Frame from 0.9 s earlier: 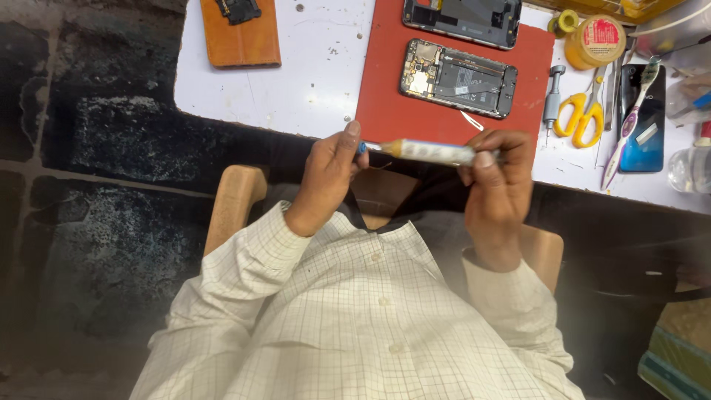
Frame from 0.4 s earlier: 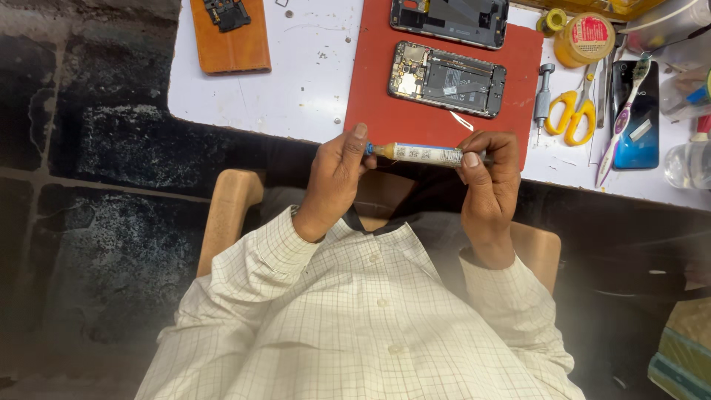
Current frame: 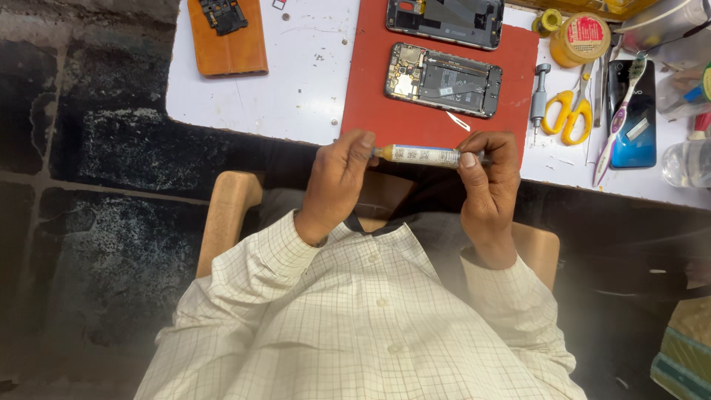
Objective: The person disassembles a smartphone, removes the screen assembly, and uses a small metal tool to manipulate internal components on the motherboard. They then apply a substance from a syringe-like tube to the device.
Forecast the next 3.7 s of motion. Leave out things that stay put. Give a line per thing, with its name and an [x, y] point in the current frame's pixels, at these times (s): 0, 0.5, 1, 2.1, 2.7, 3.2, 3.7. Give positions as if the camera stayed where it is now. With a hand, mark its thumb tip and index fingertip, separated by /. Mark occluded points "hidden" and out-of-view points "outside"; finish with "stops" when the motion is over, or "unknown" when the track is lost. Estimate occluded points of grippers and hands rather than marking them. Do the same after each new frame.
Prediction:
flux syringe with white label and blue tip: [423, 156] [432, 167] [620, 143] [648, 96] stops
small yellow wire spool: [548, 22] [548, 22] hidden [542, 27] [539, 22] [549, 46] [533, 118]
left hand: [371, 138]/[381, 149] [397, 176]/[385, 148] [377, 154]/[384, 136] [366, 147]/[356, 128] [381, 149]/[380, 136] [429, 133]/[415, 112] [495, 128]/[479, 105]
right hand: [466, 156]/[469, 149] [475, 158]/[451, 162] [615, 150]/[627, 129] [543, 38]/[547, 22] [531, 38]/[544, 18] [531, 60]/[558, 31] [503, 132]/[539, 95]

